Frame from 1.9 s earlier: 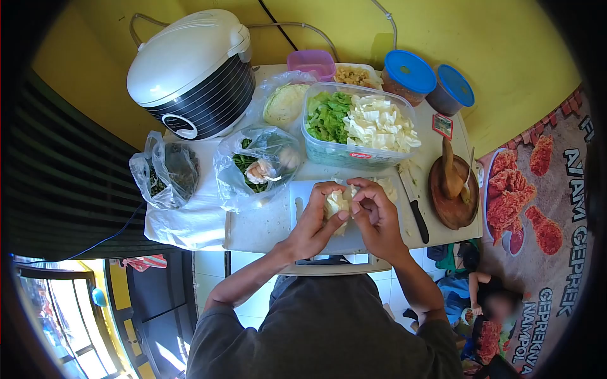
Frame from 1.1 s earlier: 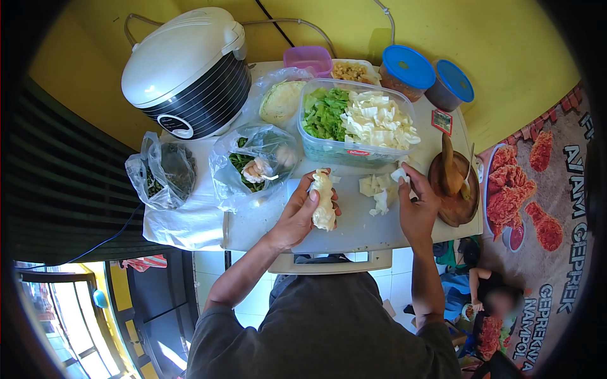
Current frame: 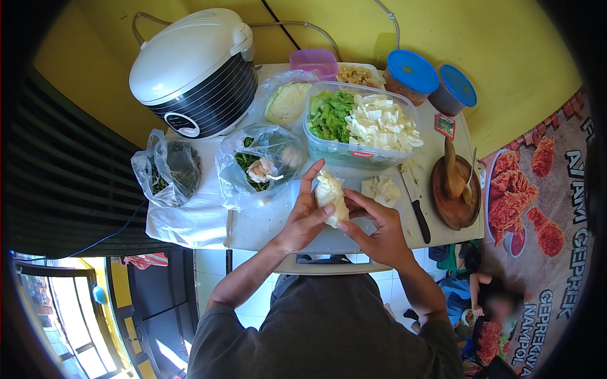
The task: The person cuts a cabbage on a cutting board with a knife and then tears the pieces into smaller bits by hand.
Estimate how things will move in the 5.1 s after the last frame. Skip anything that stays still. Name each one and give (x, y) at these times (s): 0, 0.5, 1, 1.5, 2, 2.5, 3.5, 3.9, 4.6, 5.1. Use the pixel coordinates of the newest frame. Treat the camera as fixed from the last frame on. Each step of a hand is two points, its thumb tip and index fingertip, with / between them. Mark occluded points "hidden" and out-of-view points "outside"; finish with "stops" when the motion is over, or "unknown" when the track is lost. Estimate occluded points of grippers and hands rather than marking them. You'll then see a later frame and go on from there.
small pale cabbage chunk: (331, 199) (330, 198) (331, 199) (331, 197) (328, 201) (332, 207) (328, 200) (337, 200) (335, 205) (320, 207)
crinkled cabbage leaf piece: hidden hidden hidden hidden (353, 214) (361, 213) (385, 191) (383, 185) hidden hidden
left hand: (334, 208)/(321, 161) (337, 213)/(323, 163) (336, 213)/(320, 162) (342, 214)/(321, 160) (342, 227)/(333, 169) (327, 220)/(344, 182) (321, 196)/(331, 171) (336, 204)/(330, 165) (349, 226)/(340, 181) (322, 216)/(335, 179)
right hand: (339, 226)/(344, 189) (349, 230)/(339, 208) (348, 228)/(351, 203) (350, 226)/(348, 204) (347, 224)/(346, 200) (352, 221)/(348, 202) (381, 211)/(392, 184) (350, 228)/(366, 190) (353, 210)/(350, 187) (391, 191)/(392, 176)

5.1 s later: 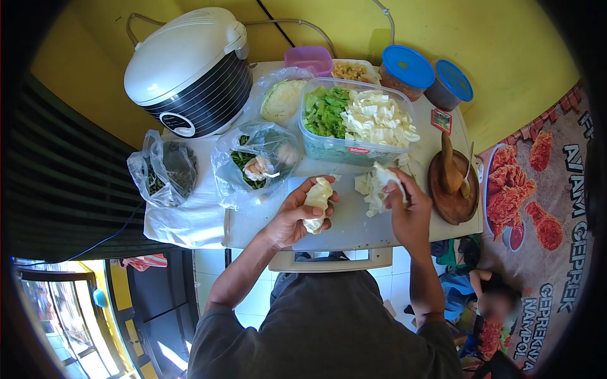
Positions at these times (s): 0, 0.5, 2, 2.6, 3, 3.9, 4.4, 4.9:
small pale cabbage chunk: (317, 204) (330, 195) (344, 208) (344, 214) (344, 217) (343, 192) (341, 205) (331, 189)
left hand: (319, 213)/(331, 176) (325, 196)/(328, 167) (342, 223)/(343, 179) (337, 232)/(344, 189) (334, 230)/(350, 191) (335, 210)/(335, 184) (332, 211)/(337, 183) (323, 193)/(309, 172)
right hand: (388, 186)/(388, 171) (386, 190)/(396, 170) (358, 198)/(355, 185) (355, 204)/(347, 190) (352, 220)/(352, 194) (349, 210)/(345, 190) (348, 211)/(348, 204) (351, 220)/(355, 212)

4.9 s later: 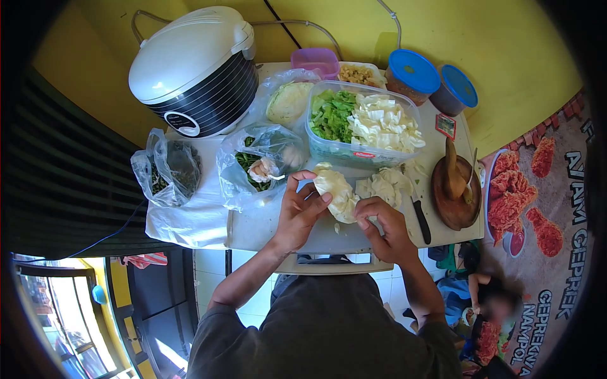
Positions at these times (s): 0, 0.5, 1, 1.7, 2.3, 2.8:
small pale cabbage chunk: (336, 193) (333, 190) (335, 196) (343, 197) (341, 204) (345, 212)
left hand: (328, 196)/(315, 175) (331, 204)/(303, 176) (328, 204)/(308, 179) (327, 196)/(327, 173) (340, 217)/(330, 180) (344, 234)/(344, 184)
right hand: (355, 224)/(359, 216) (340, 221)/(354, 181) (349, 215)/(348, 189) (356, 215)/(356, 193) (356, 223)/(353, 201) (363, 234)/(360, 218)

